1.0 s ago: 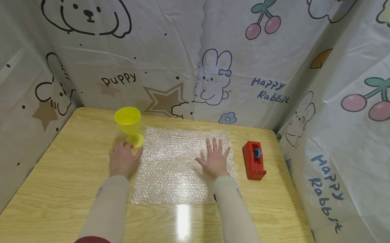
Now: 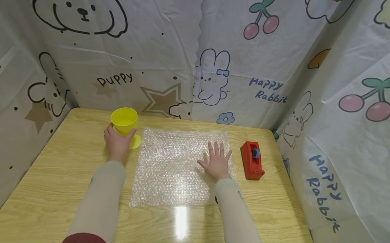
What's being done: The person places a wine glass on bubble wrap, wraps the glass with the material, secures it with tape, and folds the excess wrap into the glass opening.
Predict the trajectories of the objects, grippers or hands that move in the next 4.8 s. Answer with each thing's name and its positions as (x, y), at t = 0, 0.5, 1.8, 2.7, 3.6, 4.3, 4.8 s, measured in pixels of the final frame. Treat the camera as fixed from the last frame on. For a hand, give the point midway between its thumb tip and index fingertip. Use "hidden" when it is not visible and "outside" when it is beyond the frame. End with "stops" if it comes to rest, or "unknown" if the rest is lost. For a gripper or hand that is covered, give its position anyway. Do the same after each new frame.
yellow plastic wine glass: (127, 126) (125, 127) (140, 123) (190, 144) (214, 162) (213, 166) (212, 165)
clear bubble wrap sheet: (182, 167) (182, 167) (182, 167) (179, 159) stops
left hand: (123, 125) (122, 124) (134, 116) (183, 132) (206, 149) (205, 153) (205, 154)

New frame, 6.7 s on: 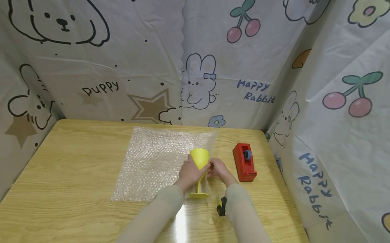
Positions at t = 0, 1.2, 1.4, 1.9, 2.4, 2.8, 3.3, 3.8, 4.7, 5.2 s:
yellow plastic wine glass: (199, 169) (195, 169) (193, 169) (191, 170) (188, 170) (188, 170) (186, 170) (184, 170) (182, 170) (181, 170)
left hand: (196, 159) (187, 160) (185, 156) (184, 156) (181, 157) (182, 157) (178, 156) (177, 156) (174, 156) (171, 158)
right hand: (205, 162) (198, 156) (197, 156) (194, 156) (191, 160) (187, 159) (183, 161) (184, 159) stops

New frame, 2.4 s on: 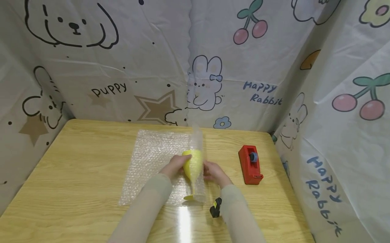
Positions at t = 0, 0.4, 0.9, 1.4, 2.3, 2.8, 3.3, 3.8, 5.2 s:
yellow plastic wine glass: (193, 171) (193, 171) (191, 171) (189, 171) (187, 171) (186, 171) (185, 172) (185, 171) (182, 172)
left hand: (187, 158) (187, 158) (184, 156) (182, 157) (179, 157) (176, 159) (175, 160) (170, 156) (175, 158)
right hand: (197, 161) (193, 160) (189, 162) (190, 160) (192, 159) (191, 159) (187, 160) stops

